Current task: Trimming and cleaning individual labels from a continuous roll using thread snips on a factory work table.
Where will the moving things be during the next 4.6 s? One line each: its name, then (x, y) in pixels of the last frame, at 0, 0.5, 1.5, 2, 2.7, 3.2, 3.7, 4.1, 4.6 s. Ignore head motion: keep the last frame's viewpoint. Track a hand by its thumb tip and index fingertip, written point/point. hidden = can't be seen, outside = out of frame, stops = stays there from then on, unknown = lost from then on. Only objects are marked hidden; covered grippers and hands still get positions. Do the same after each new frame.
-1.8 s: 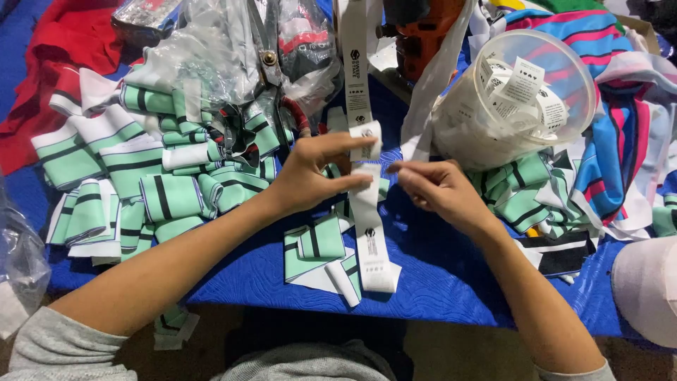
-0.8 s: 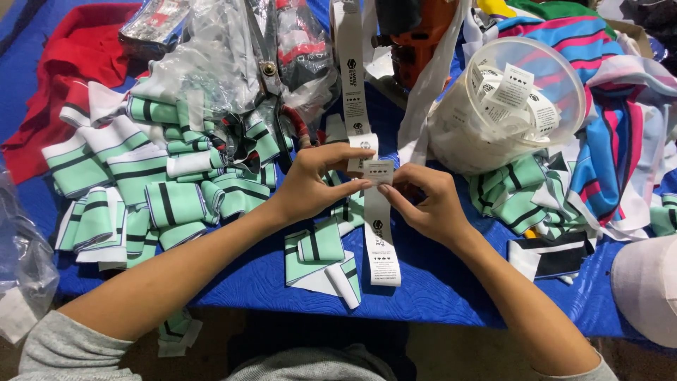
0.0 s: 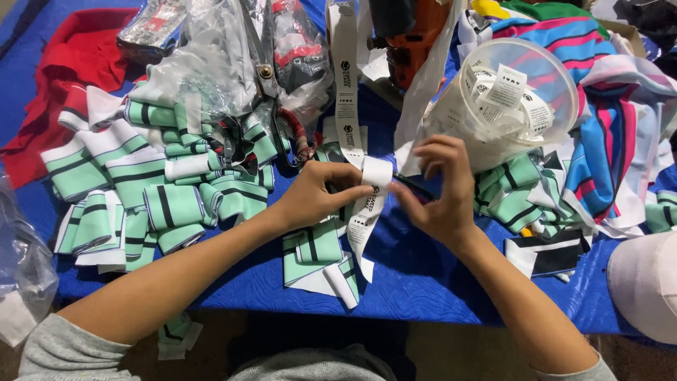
long white printed label ribbon: (347, 106) (347, 106) (351, 104) (358, 109) (359, 132) (357, 131) (359, 124) (361, 122) (357, 126)
cut strip of white labels: (367, 206) (378, 184) (494, 95) (516, 86) hidden hidden hidden hidden hidden
red and black thread snips: (415, 188) (415, 188) (415, 188) (415, 188) (415, 188) (415, 188) (416, 184) (408, 168) (410, 171)
left hand: (370, 192)/(372, 189) (377, 203)/(378, 160) (371, 189)/(374, 145) (366, 201)/(374, 180) (369, 194)/(372, 189) (364, 188)/(360, 173) (359, 181)/(368, 155) (364, 189)/(364, 169) (363, 202)/(366, 174)
right hand: (390, 179)/(418, 152) (392, 168)/(392, 170) (532, 123)/(520, 96) (478, 67)/(512, 134) (523, 66)/(520, 68) (379, 216)/(379, 206) (391, 188)/(400, 170) (409, 177)/(409, 170) (403, 182)/(390, 160)

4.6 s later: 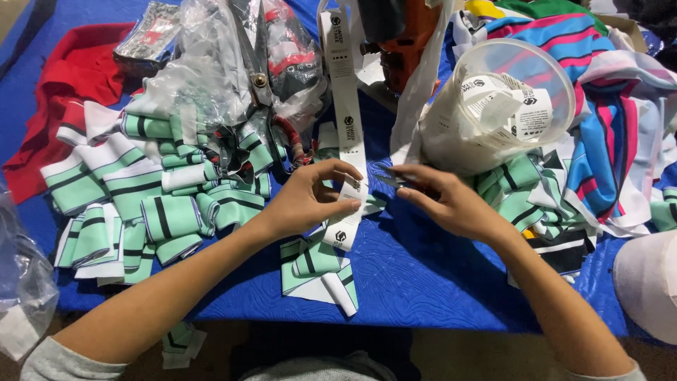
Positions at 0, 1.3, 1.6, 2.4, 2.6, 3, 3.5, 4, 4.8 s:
red and black thread snips: (400, 179) (385, 206) (383, 208) (381, 207) (380, 207) (380, 207) (379, 207) stops
left hand: (360, 208)/(362, 180) (362, 218)/(376, 178) stops
right hand: (400, 186)/(386, 165) (396, 208)/(377, 212) (392, 207)/(376, 216) (388, 203)/(394, 233) (388, 205)/(391, 233) (386, 205)/(398, 234) (388, 204)/(395, 234) (386, 204)/(410, 234) (384, 204)/(408, 235)

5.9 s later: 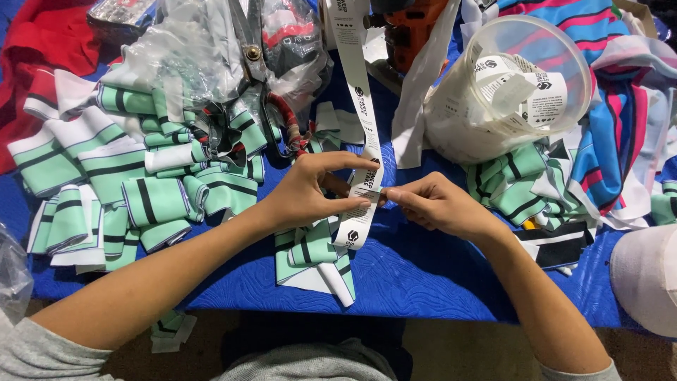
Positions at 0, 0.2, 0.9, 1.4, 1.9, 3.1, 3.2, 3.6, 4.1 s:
right hand: (384, 189)/(397, 222) (385, 192)/(378, 216) (383, 191)/(387, 221) (380, 187)/(402, 222) (381, 189)/(406, 222) (378, 189)/(401, 223) (378, 188)/(400, 222) (380, 190)/(386, 222) (382, 192)/(385, 221)

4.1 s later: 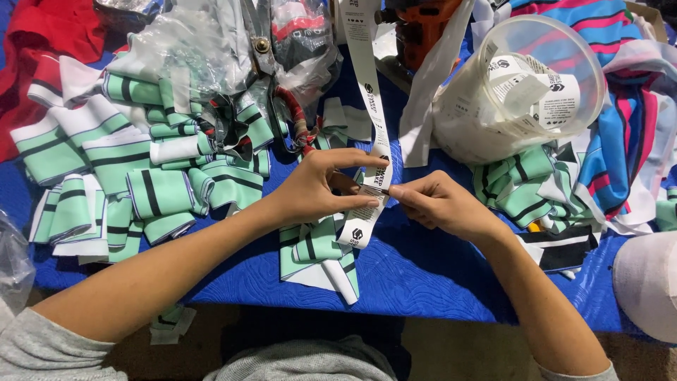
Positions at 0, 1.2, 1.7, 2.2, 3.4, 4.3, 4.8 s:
long white printed label ribbon: (372, 108) (370, 109) (357, 91) (356, 86) (370, 124) (356, 119) (358, 118)
short white cut label: hidden hidden (357, 204) (363, 188) (534, 103) (511, 95) hidden
red and black thread snips: (386, 192) (387, 191) (398, 178) (404, 163) (421, 167) stops
left hand: (374, 207)/(389, 163) (372, 206)/(387, 161) (367, 181)/(377, 132) (365, 174)/(370, 120) (382, 258)/(402, 203) (366, 180)/(354, 158) (366, 190)/(357, 161)
right hand: (390, 190)/(392, 220) (387, 187)/(401, 221) (403, 172)/(412, 209) (403, 166)/(403, 145) (537, 115)/(526, 126) (511, 117)/(509, 145) (506, 87)/(539, 165)

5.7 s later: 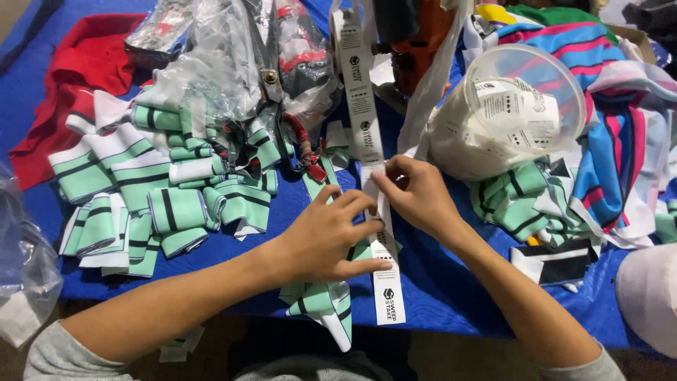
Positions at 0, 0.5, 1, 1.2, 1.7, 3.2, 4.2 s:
long white printed label ribbon: (371, 164) (422, 151) (372, 160) (360, 162) (360, 154) (351, 147) (352, 152)
red and black thread snips: (412, 181) (412, 181) (412, 181) (412, 181) (412, 181) (397, 177) (406, 167)
bunch of mint green striped fabric pieces: (320, 296) (333, 265) (310, 156) stops
left hand: (389, 268)/(374, 230) (357, 257)/(362, 247) (363, 166)/(369, 169) (362, 173)/(368, 154) (361, 183)/(367, 173) (345, 167)/(352, 155) (354, 176)/(353, 131)
right hand: (373, 174)/(383, 177) (427, 143)/(426, 159) (376, 195)/(383, 207) (357, 232)/(371, 241) (377, 199)/(373, 213) (394, 169)/(395, 174) (418, 159)/(409, 154)

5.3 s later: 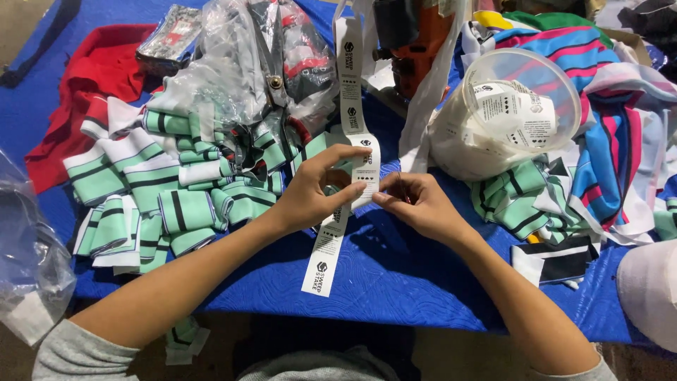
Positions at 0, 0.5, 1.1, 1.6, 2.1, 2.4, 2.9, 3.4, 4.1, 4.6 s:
long white printed label ribbon: (365, 164) (356, 168) (361, 168) (368, 178) (373, 181) (370, 182) (364, 177) (360, 176) (372, 181) (367, 176)
red and black thread snips: (405, 193) (416, 224) (413, 198) (429, 164) (413, 188) (408, 207) (399, 190) (400, 183) (405, 191) hidden
left hand: (364, 184)/(371, 147) (353, 169)/(354, 132) (358, 172)/(368, 151) (365, 193)/(379, 167) (371, 201)/(381, 175) (372, 206)/(381, 180) (356, 174)/(366, 159) (359, 169)/(369, 149) (369, 188)/(379, 169) (362, 186)/(374, 162)
right hand: (375, 199)/(371, 194) (407, 262)/(405, 261) (401, 224)/(373, 203) (408, 181)/(393, 181) (381, 201)/(384, 203) (374, 230)/(385, 231) (390, 184)/(375, 174) (408, 164)/(390, 197) (382, 201)/(381, 200) (404, 195)/(385, 197)

